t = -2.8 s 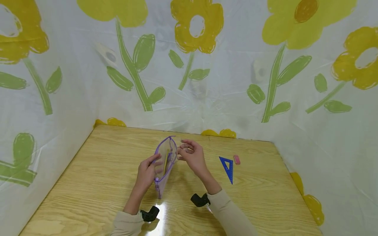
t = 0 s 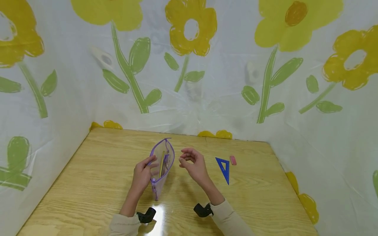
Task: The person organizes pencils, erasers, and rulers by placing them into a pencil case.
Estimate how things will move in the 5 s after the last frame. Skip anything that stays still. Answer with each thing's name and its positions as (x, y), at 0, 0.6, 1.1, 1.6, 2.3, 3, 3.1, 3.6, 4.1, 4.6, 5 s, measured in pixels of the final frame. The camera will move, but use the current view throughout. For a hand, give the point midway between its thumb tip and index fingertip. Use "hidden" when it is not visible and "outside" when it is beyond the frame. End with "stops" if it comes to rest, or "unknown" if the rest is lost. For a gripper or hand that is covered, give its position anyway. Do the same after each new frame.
right hand: (178, 157) (180, 158) (181, 158) (182, 158) (183, 158) (189, 162) (190, 163) (198, 167) (215, 166) (225, 165) (223, 164)

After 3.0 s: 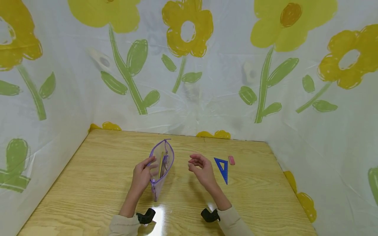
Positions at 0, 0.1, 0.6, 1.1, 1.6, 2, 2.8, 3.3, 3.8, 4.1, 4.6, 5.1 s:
blue triangle ruler: (223, 168) (223, 168) (223, 168) (223, 168) (222, 168) (221, 167) (213, 168) (215, 171) (209, 171) (204, 170) (189, 160) (176, 151)
right hand: (187, 162) (189, 163) (196, 167) (213, 166) (223, 165) (221, 164) (216, 167) (212, 172) (206, 171) (201, 169) (186, 157) (174, 146)

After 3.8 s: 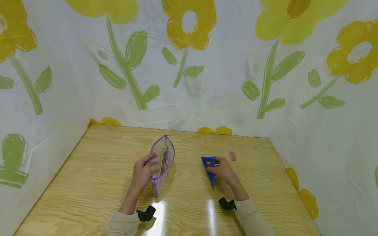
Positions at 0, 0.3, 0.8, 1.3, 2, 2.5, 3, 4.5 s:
blue triangle ruler: (210, 168) (205, 168) (190, 158) (177, 148) (166, 153) (164, 164) stops
right hand: (207, 168) (201, 166) (187, 153) (174, 143) (166, 147) (166, 150) (171, 150) (214, 162)

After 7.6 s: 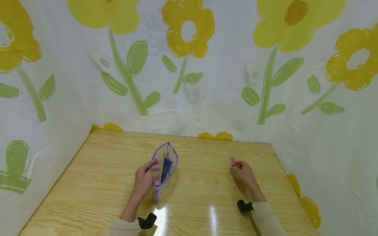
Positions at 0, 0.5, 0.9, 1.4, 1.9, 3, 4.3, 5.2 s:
pink eraser: (233, 161) (229, 161) (228, 160) (228, 160) (228, 161) (224, 162) (221, 165) (218, 166)
right hand: (233, 166) (229, 165) (229, 164) (229, 163) (229, 163) (225, 164) (223, 166) (220, 167)

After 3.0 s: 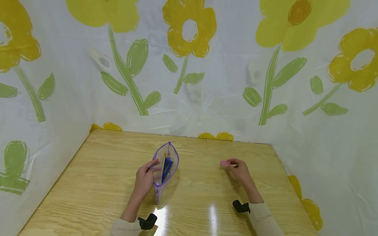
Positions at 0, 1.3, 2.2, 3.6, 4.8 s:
pink eraser: (225, 163) (222, 166) (219, 167) (187, 165) (162, 180)
right hand: (226, 165) (224, 167) (220, 168) (187, 167) (168, 168)

